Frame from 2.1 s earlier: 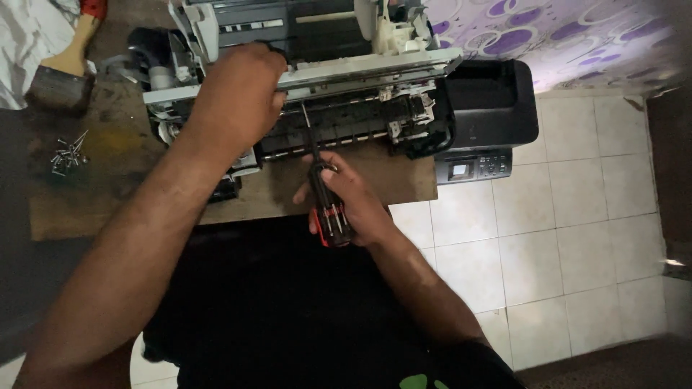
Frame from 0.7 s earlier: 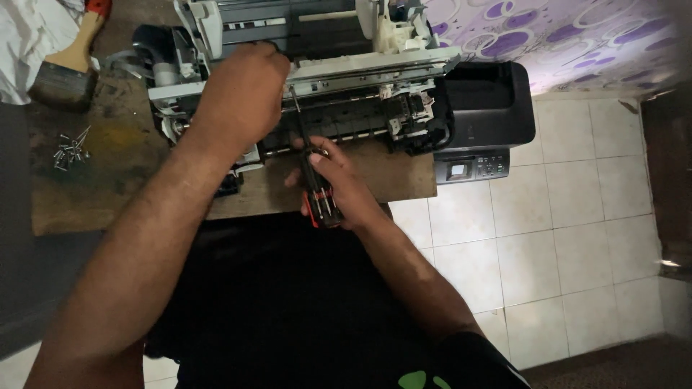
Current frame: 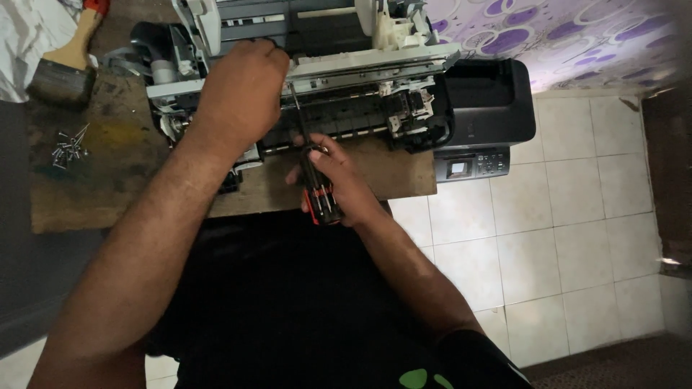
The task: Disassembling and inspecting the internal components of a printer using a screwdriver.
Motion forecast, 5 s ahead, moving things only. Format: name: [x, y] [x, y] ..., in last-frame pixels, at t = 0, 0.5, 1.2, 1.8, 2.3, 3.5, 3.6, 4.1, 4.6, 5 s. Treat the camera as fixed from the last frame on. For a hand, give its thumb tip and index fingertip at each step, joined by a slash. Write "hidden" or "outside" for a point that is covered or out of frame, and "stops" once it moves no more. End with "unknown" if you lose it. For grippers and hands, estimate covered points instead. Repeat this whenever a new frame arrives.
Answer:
black and red multi-bit screwdriver: [314, 169] [317, 165] [318, 158] [324, 159] [328, 157] [335, 152] [332, 151] [314, 161] [325, 157] [320, 161]
left hand: [262, 89]/[276, 79] [263, 91]/[275, 78] [265, 89]/[277, 77] [263, 92]/[273, 78] [267, 86]/[276, 74] [271, 83]/[277, 76] [272, 81]/[280, 69] [281, 77]/[276, 83] [280, 83]/[272, 75] [280, 84]/[279, 67]
right hand: [312, 151]/[297, 141] [324, 159]/[308, 137] [307, 171]/[315, 126] [319, 179]/[330, 136] [325, 183]/[343, 155] [324, 171]/[349, 142] [325, 171]/[349, 145] [313, 182]/[325, 155] [334, 168]/[323, 154] [312, 183]/[326, 174]

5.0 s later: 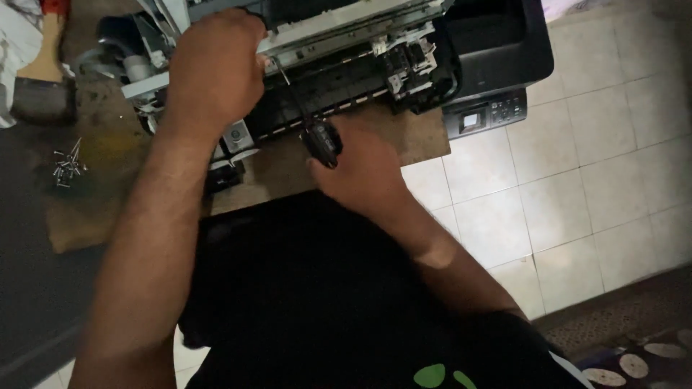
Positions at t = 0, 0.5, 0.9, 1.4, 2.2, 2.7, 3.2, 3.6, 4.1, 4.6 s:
left hand: [262, 59]/[258, 40] [258, 63]/[252, 55] [261, 61]/[257, 39] [262, 61]/[252, 52] [262, 63]/[261, 33] [266, 62]/[260, 27] [266, 63]/[263, 26] [262, 63]/[260, 34] [264, 64]/[261, 32] [264, 63]/[257, 40]
right hand: [314, 162]/[327, 150] [327, 161]/[329, 119] [329, 157]/[341, 120] [310, 163]/[331, 119] [322, 162]/[329, 113] [306, 160]/[329, 125] [317, 158]/[335, 107] [321, 145]/[324, 116] [309, 159]/[330, 136] [314, 155]/[329, 119]

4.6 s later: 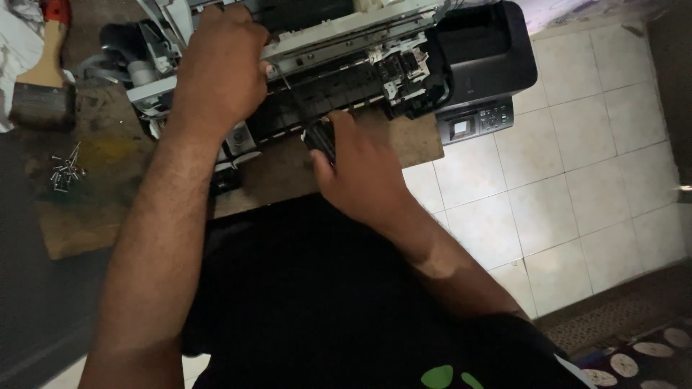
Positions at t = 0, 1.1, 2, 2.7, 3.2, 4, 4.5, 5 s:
black and red multi-bit screwdriver: [317, 136] [332, 128] [313, 142] [314, 140] [312, 134] [308, 145] [327, 167] [332, 194]
right hand: [316, 156]/[331, 121] [333, 152]/[351, 124] [305, 164]/[323, 134] [308, 165]/[324, 133] [316, 158]/[322, 111] [286, 153]/[325, 99] [322, 166]/[318, 122] [343, 193]/[311, 181]

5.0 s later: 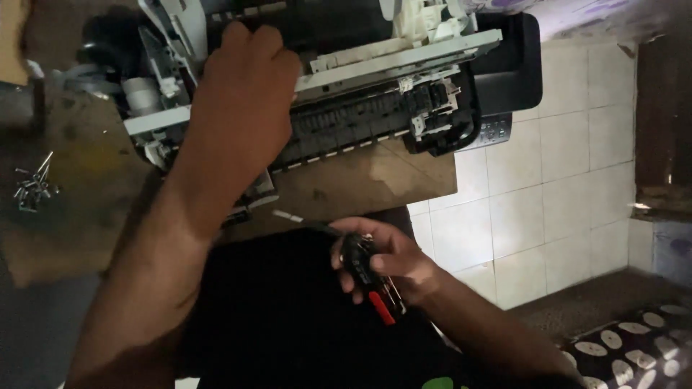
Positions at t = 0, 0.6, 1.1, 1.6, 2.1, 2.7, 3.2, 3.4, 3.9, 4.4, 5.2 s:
black and red multi-bit screwdriver: [355, 254] [357, 261] [341, 192] [333, 188] [333, 187] [329, 187] [338, 182] stops
left hand: [278, 85]/[293, 74] [282, 93]/[293, 74] [285, 97]/[297, 66] [278, 103]/[286, 83] [276, 96]/[288, 79] [286, 113]/[293, 76] [290, 105]/[294, 68] [293, 106]/[295, 65] [294, 97]/[297, 63] [290, 94]/[293, 73] [283, 105]/[288, 80]
right hand: [371, 262]/[329, 231] [350, 277]/[331, 247] [331, 219]/[333, 168] [324, 211]/[322, 166] [324, 211]/[320, 165] [332, 205]/[329, 152] [321, 200]/[336, 150] [326, 197]/[342, 139] [312, 209]/[328, 152] [310, 199]/[323, 183] [308, 198]/[322, 161]

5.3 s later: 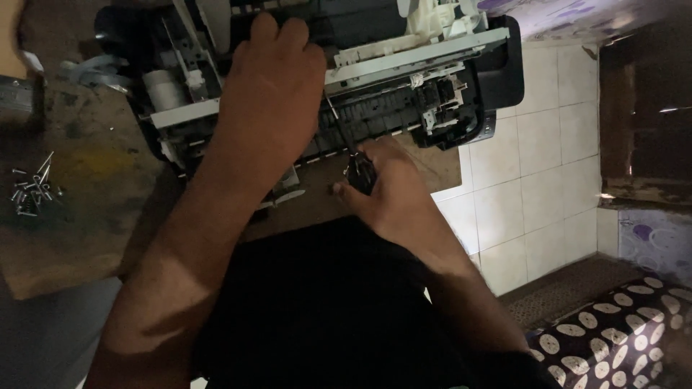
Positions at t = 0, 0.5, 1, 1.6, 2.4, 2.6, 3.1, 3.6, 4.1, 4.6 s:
black and red multi-bit screwdriver: [360, 171] [357, 171] [364, 169] [371, 172] [359, 173] [361, 175] [357, 162] [369, 153] [371, 171] hidden
left hand: [303, 85]/[310, 70] [313, 83]/[317, 58] [318, 82]/[319, 56] [314, 86]/[317, 57] [314, 85]/[318, 51] [312, 88]/[315, 61] [304, 100]/[311, 71] [305, 90]/[317, 65] [308, 83]/[317, 66] [306, 100]/[314, 66]
right hand: [337, 186]/[360, 188] [345, 196]/[358, 129] [355, 192]/[365, 125] [356, 191]/[371, 142] [346, 195]/[362, 129] [351, 190]/[358, 142] [334, 166]/[348, 131] [356, 157]/[371, 147] [361, 175]/[371, 169] [345, 112]/[356, 103]

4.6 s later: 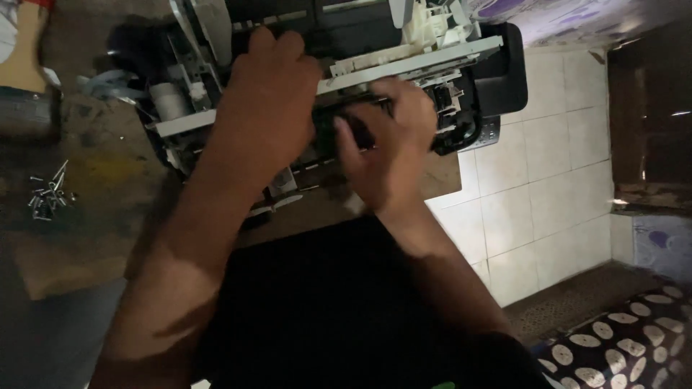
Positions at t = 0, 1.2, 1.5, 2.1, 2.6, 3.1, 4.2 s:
black and red multi-bit screwdriver: hidden hidden hidden [365, 178] [401, 217] [383, 126] [404, 115]
left hand: [304, 108]/[312, 75] [314, 105]/[314, 75] [300, 116]/[308, 83] [298, 110]/[309, 85] [306, 118]/[311, 76] [297, 112]/[304, 80] [288, 102]/[307, 86]
right hand: [339, 118]/[350, 110] [327, 102]/[332, 114] [334, 103]/[336, 102] [361, 198]/[364, 168] [397, 198]/[385, 219] [367, 121]/[387, 135] [364, 114]/[397, 124]

